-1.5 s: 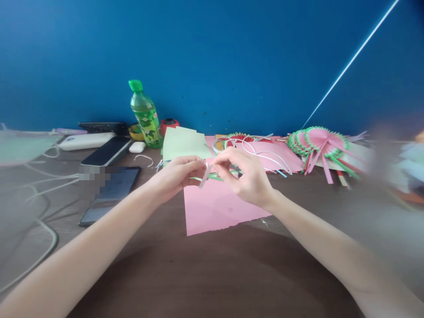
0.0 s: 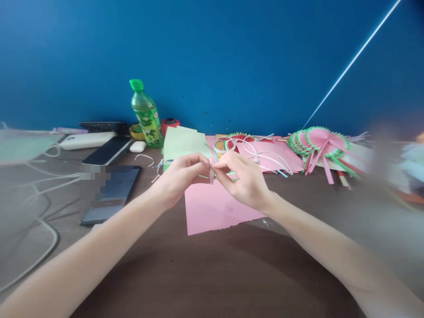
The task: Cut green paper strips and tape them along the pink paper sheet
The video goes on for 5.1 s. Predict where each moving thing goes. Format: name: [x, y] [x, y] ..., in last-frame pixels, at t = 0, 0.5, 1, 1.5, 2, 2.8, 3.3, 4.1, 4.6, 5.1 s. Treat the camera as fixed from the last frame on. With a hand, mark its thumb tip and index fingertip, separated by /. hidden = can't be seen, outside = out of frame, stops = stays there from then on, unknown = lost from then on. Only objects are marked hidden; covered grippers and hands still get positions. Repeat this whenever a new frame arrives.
white double-sided tape strip: [211, 173] [209, 172] [206, 167] [202, 165] [200, 168] [215, 161] [224, 181] [222, 180] [213, 183] [210, 185]
long green paper strip: hidden hidden hidden hidden hidden [225, 180] [224, 189] [222, 203] [221, 202] [219, 202]
left hand: [213, 168]/[211, 171] [210, 163]/[209, 169] [207, 158]/[205, 164] [199, 153]/[198, 159] [190, 151]/[190, 153] [187, 160]/[190, 151] [200, 178]/[202, 160] [207, 182]/[206, 162] [196, 176]/[198, 158] [195, 176]/[198, 159]
right hand: [218, 169]/[217, 176] [216, 173]/[214, 179] [214, 179]/[211, 185] [212, 183]/[213, 193] [215, 185]/[215, 193] [216, 163]/[218, 165] [222, 181]/[224, 176] [221, 182]/[222, 175] [214, 185]/[208, 176] [210, 183]/[210, 176]

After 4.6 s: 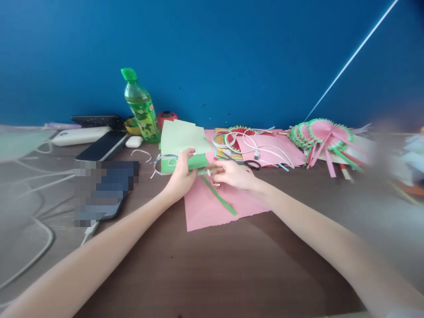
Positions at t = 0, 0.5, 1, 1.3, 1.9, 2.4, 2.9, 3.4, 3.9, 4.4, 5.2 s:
white double-sided tape strip: [212, 178] [209, 180] [207, 179] [207, 179] [207, 180] [207, 180] [206, 182] [204, 183] stops
right hand: [213, 180]/[206, 171] [209, 178]/[209, 171] [208, 180]/[208, 173] [209, 180]/[208, 173] [209, 180]/[207, 173] [210, 182]/[206, 173] [215, 188]/[204, 188] [213, 186]/[207, 190] [214, 192]/[209, 196] [214, 193]/[209, 196] [216, 194]/[214, 198]

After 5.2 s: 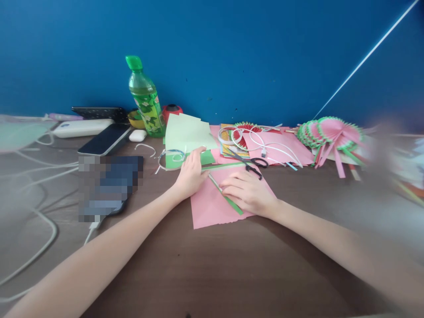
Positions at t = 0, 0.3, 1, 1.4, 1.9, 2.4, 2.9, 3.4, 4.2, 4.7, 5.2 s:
white double-sided tape strip: [215, 182] [215, 182] [215, 182] [215, 182] [215, 182] [213, 174] [221, 172] stops
long green paper strip: [227, 198] [227, 198] [227, 198] [227, 198] [227, 198] [222, 190] [226, 187] stops
bright green paper sheet: [184, 158] [184, 158] [184, 158] [184, 158] [184, 158] [184, 158] [192, 157] [191, 151] [226, 130] [208, 130] [199, 130]
left hand: [206, 171]/[206, 150] [205, 171]/[206, 150] [205, 171]/[206, 151] [205, 171]/[206, 150] [205, 171]/[207, 149] [200, 163]/[201, 144] [186, 164]/[187, 137] [187, 161]/[181, 134] [190, 138]/[173, 116] [189, 131]/[145, 96] [183, 130]/[146, 93]
right hand: [225, 192]/[223, 195] [226, 192]/[223, 196] [229, 192]/[223, 192] [223, 187]/[210, 180] [234, 198]/[221, 197] [227, 197]/[217, 190] [205, 156]/[202, 153] [198, 145]/[198, 147] [259, 126]/[247, 118] [254, 129]/[246, 120] [263, 171]/[252, 159]

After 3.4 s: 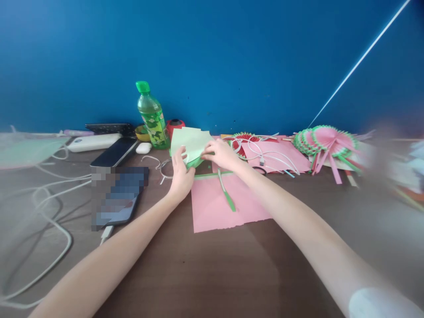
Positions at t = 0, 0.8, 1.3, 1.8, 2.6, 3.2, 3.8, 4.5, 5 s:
bright green paper sheet: [195, 163] [226, 147] [210, 145] [201, 144] [165, 122] [169, 129] [168, 115] [186, 121] [185, 121]
black-handled scissors: [257, 170] [257, 170] [257, 170] [252, 172] [262, 154] [266, 156] [263, 156] [249, 152] [249, 150]
left hand: [191, 172]/[186, 148] [194, 153]/[179, 133] [193, 148]/[155, 119] [188, 146]/[156, 116] [164, 130]/[126, 99] [167, 133]/[134, 103] [162, 127]/[140, 101] [164, 131]/[146, 106] [164, 132]/[145, 106]
right hand: [201, 157]/[201, 158] [254, 142]/[243, 136] [250, 143]/[242, 135] [261, 180]/[250, 169] [252, 166]/[255, 163] [255, 157]/[258, 163] [245, 168]/[244, 167] [230, 165]/[234, 162] [231, 162]/[236, 160]

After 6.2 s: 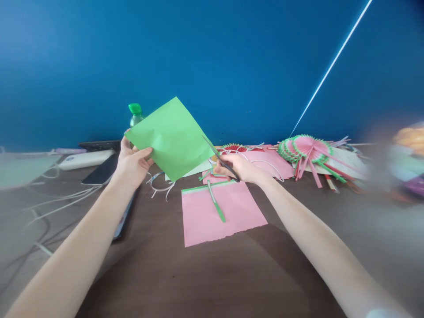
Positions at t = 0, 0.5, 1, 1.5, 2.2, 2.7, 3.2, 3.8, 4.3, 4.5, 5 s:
bright green paper sheet: [172, 139] [173, 139] [169, 143] [168, 143] [170, 143] [170, 143] [170, 143] [165, 142] [175, 157] [180, 162] [181, 165]
black-handled scissors: [222, 163] [221, 162] [218, 162] [218, 162] [219, 163] [218, 162] [217, 162] [221, 167] [231, 174] [225, 179] [221, 181]
short green paper strip: hidden hidden hidden hidden hidden hidden hidden hidden [204, 175] [206, 185] [206, 189]
left hand: [154, 151]/[136, 132] [155, 150]/[134, 130] [165, 154]/[119, 122] [164, 154]/[123, 125] [164, 152]/[131, 128] [164, 152]/[132, 129] [164, 152]/[133, 128] [159, 150]/[125, 124] [165, 156]/[140, 124] [170, 160]/[149, 126] [171, 161]/[152, 127]
right hand: [214, 173]/[220, 172] [213, 174]/[222, 172] [210, 176]/[219, 174] [209, 175]/[219, 174] [209, 168]/[218, 175] [208, 168]/[218, 174] [208, 169]/[217, 174] [214, 176]/[220, 182] [228, 183]/[229, 190] [220, 188]/[223, 194] [217, 193]/[220, 196]

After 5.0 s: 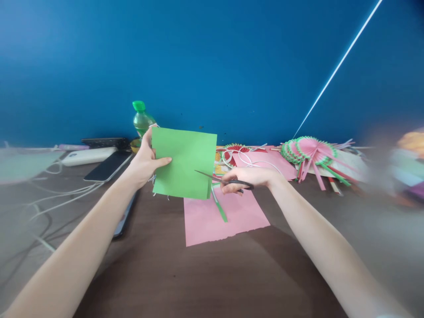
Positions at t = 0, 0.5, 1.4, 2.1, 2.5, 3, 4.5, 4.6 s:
long green paper strip: [219, 207] [219, 207] [219, 207] [219, 207] [219, 207] [219, 207] [217, 199] [216, 197]
bright green paper sheet: [184, 163] [185, 165] [185, 167] [177, 157] [180, 156] hidden [174, 179] [174, 179]
black-handled scissors: [225, 181] [224, 182] [225, 185] [243, 172] stops
short green paper strip: [209, 188] [209, 191] [208, 193] [210, 181] [212, 175] [216, 187] [229, 199] [226, 195]
left hand: [174, 159]/[156, 125] [174, 163]/[158, 125] [174, 162]/[159, 131] [168, 155]/[145, 128] [172, 153]/[150, 129] unknown
right hand: [221, 193]/[223, 196] [221, 195]/[223, 196] [224, 197]/[230, 198] [233, 168]/[229, 167] [209, 170]/[212, 174] [217, 190]/[217, 192] [224, 190]/[225, 194] [223, 186]/[223, 190]

